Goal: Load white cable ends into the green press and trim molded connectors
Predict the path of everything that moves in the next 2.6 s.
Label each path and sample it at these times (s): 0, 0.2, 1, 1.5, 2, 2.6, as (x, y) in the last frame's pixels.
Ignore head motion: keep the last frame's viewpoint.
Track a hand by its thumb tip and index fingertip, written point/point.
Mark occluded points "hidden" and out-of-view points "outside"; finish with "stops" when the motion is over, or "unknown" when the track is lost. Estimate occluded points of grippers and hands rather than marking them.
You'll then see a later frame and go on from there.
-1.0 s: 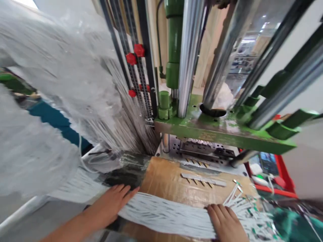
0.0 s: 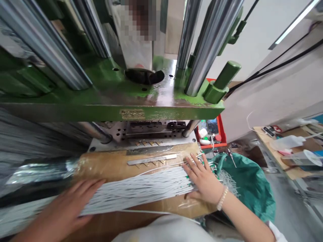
bundle of white cables: (121, 194) (95, 200) (121, 195) (122, 194) (120, 196) (123, 194)
left hand: (87, 208)/(106, 182) (137, 198)/(146, 178) (125, 203)/(125, 179) stops
right hand: (185, 196)/(182, 164) (158, 226)/(154, 183) (183, 186)/(182, 187) (182, 190)/(184, 190) (182, 192)/(179, 194) (179, 192)/(177, 193)

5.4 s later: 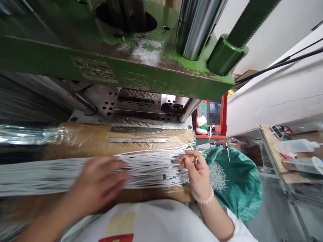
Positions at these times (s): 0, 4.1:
bundle of white cables: (86, 175) (101, 169)
left hand: (135, 181)/(139, 179) (92, 172)/(113, 160)
right hand: (188, 160)/(187, 154) (142, 194)/(141, 158)

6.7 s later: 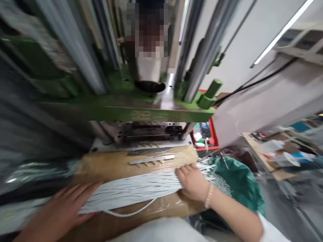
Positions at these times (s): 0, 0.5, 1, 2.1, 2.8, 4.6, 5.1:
bundle of white cables: (114, 194) (65, 216) (85, 211) (96, 207) (79, 205) outside outside
left hand: (89, 206)/(100, 187) (120, 207)/(126, 208) (128, 186)/(129, 178) (96, 225)/(102, 191) (127, 180)/(130, 183) unknown
right hand: (182, 188)/(176, 174) (154, 216)/(149, 191) (215, 196)/(209, 188) (191, 189)/(184, 172) (140, 187)/(138, 171) (167, 194)/(165, 179) outside

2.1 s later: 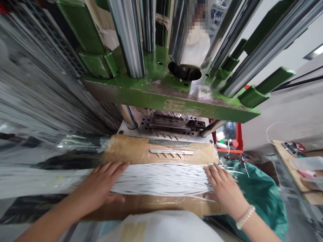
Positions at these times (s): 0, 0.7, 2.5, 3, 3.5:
bundle of white cables: (124, 179) (113, 176) (111, 211) (32, 228) outside
left hand: (123, 193)/(128, 167) (152, 164)/(154, 166) unknown
right hand: (210, 187)/(206, 169) (163, 174)/(162, 158) (187, 186)/(185, 171) (155, 238)/(140, 233) (159, 233)/(151, 225)

